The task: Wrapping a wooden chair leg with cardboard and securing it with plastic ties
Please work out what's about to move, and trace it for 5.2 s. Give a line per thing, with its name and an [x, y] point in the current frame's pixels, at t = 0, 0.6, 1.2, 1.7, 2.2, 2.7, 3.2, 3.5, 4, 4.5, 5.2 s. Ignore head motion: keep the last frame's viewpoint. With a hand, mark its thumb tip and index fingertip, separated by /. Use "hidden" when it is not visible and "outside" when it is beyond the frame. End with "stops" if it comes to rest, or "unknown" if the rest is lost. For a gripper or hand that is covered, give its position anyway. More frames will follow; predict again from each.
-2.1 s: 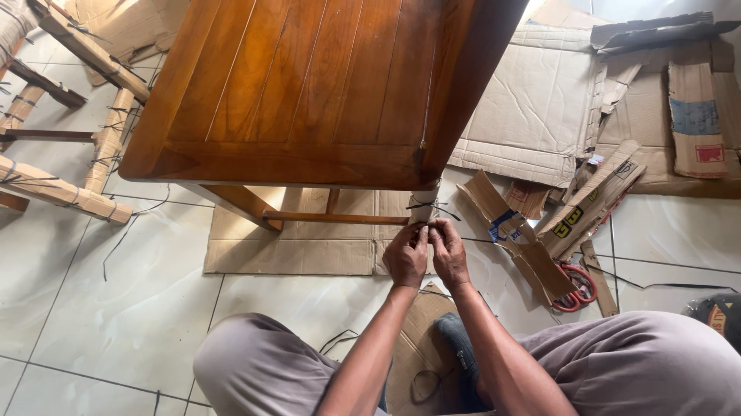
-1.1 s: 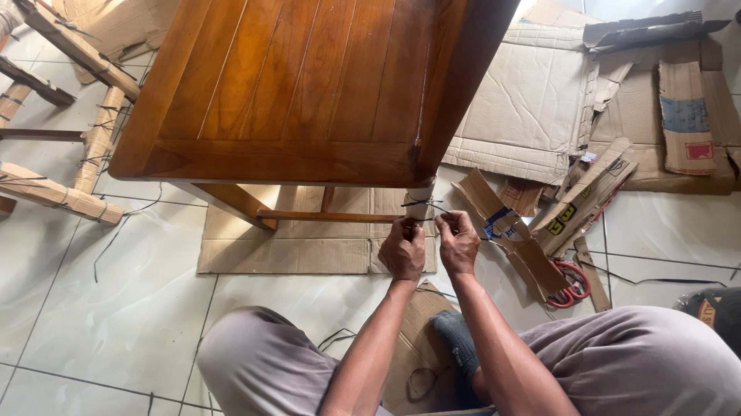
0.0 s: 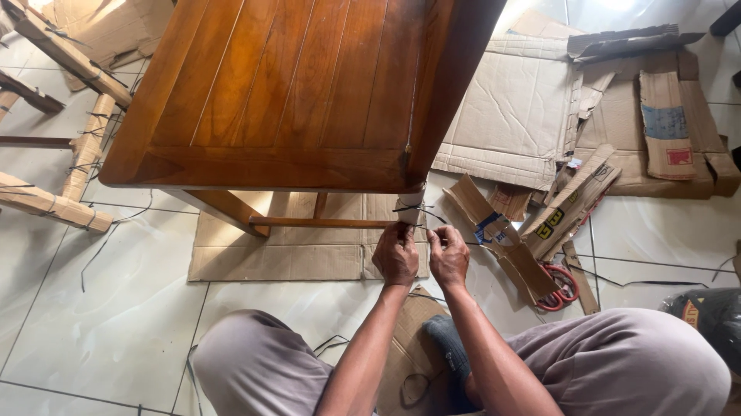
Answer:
black plastic tie: [419, 228] [436, 238] [403, 221] stops
long black plastic strip: hidden hidden hidden hidden [383, 302] [346, 288] [326, 308] [289, 298] [239, 309] [241, 316] [241, 316]
black plastic tie: hidden hidden hidden hidden hidden hidden hidden hidden hidden [299, 360] [291, 378]
left hand: [414, 226]/[407, 225] [437, 220]/[392, 193] [439, 212]/[414, 192] [396, 264]/[390, 259] [377, 322]/[383, 309] [347, 272]/[338, 266] [312, 284]/[304, 276] [271, 320]/[269, 312] [246, 383]/[249, 372] [292, 374]/[295, 363] [265, 402]/[270, 390]
right hand: [429, 231]/[432, 236] [443, 245]/[443, 249] [445, 259]/[445, 261] [447, 283]/[448, 279] [432, 295]/[430, 290] [411, 265]/[407, 261] [333, 293]/[328, 294] [301, 305]/[302, 303] [273, 325]/[266, 306] [307, 327]/[308, 324] [319, 369]/[322, 363]

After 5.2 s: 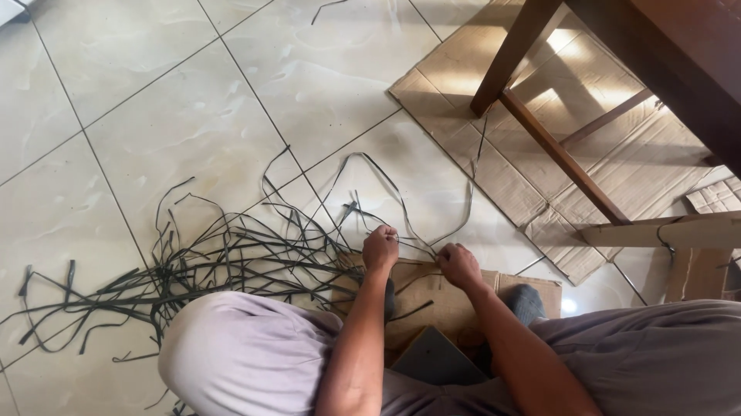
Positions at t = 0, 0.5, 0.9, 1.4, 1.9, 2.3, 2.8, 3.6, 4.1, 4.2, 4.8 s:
black plastic tie: [415, 243] [463, 220] [486, 191] [493, 198] [505, 204] [485, 200] [484, 234] [440, 237] [481, 211] [491, 212] [564, 232]
left hand: [388, 238]/[395, 235] [410, 207]/[413, 203] [491, 183]/[490, 179] [466, 169]/[466, 171] [517, 200]/[510, 198] [463, 186]/[461, 182] [395, 231]/[397, 226] [417, 229]/[418, 224] [490, 216]/[490, 210] [496, 213]/[495, 209] [571, 210]/[570, 211]
right hand: [436, 259]/[439, 257] [493, 180]/[495, 182] [486, 193]/[488, 200] [513, 205]/[509, 205] [503, 210]/[501, 204] [498, 221]/[499, 221] [483, 218]/[483, 218] [476, 262]/[464, 243] [489, 230]/[489, 222] [494, 231]/[493, 222] [569, 257]/[568, 255]

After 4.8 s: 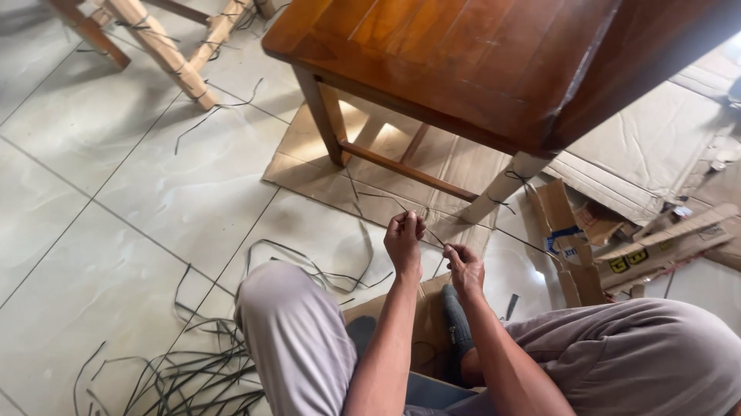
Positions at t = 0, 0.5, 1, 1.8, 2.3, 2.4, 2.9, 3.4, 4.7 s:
black plastic tie: [426, 230] [473, 234] [489, 239] [484, 227] [486, 227] [486, 227] [484, 225] [484, 221] [483, 218]
left hand: [413, 214]/[414, 214] [472, 231]/[473, 232] [473, 220]/[473, 223] [475, 208]/[480, 203] [475, 208]/[475, 203] [476, 204]/[472, 203] [475, 205]/[474, 191] [477, 199]/[477, 200] [475, 219]/[474, 221]
right hand: [445, 246]/[447, 244] [481, 244]/[475, 236] [502, 245]/[500, 249] [493, 218]/[493, 216] [489, 215]/[492, 219] [490, 216]/[495, 221] [485, 218]/[491, 223] [485, 220]/[493, 224] [496, 221]/[492, 223]

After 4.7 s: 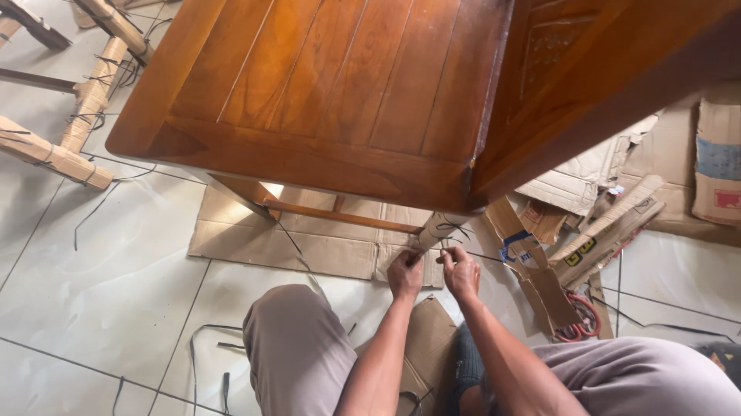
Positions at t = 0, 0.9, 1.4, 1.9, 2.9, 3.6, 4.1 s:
black plastic tie: [430, 251] [428, 267] [420, 254] [427, 252] [432, 239] [433, 246] [433, 252]
left hand: [422, 255]/[421, 256] [429, 269]/[427, 272] [420, 261]/[422, 263] [413, 249]/[415, 253] [416, 230]/[414, 229] [424, 249]/[422, 249] [424, 246]/[424, 246]
right hand: [444, 253]/[440, 254] [430, 258]/[430, 255] [423, 255]/[425, 254] [443, 243]/[444, 242] [448, 220]/[446, 221] [455, 245]/[456, 243] [444, 262]/[442, 263]

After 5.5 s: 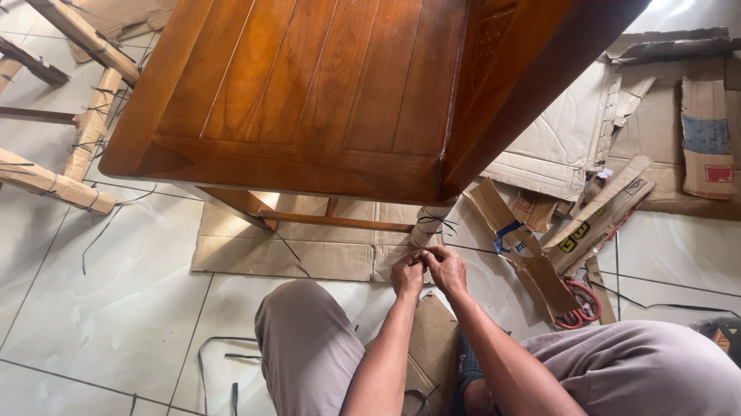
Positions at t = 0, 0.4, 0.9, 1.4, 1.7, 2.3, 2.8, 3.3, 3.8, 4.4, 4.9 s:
left hand: [424, 255]/[426, 256] [424, 261]/[423, 256] [421, 262]/[422, 257] [417, 268]/[421, 267] [415, 260]/[418, 258] [415, 252]/[419, 250] [416, 257]/[416, 250] [421, 260]/[418, 255] [409, 257]/[410, 257] [415, 268]/[418, 265] [422, 264]/[423, 262]
right hand: [422, 254]/[424, 250] [424, 253]/[424, 250] [425, 256]/[422, 252] [425, 257]/[421, 254] [424, 257]/[422, 255] [424, 257]/[422, 256] [422, 256]/[421, 253] [422, 259]/[421, 256] [431, 245]/[432, 244] [434, 245]/[434, 244] [425, 249]/[424, 242]

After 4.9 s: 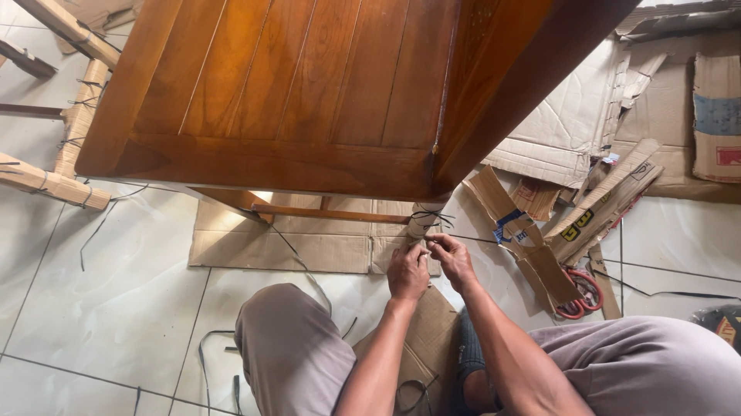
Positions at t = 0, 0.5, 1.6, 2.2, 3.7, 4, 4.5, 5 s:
left hand: [423, 258]/[424, 256] [417, 241]/[419, 243] stops

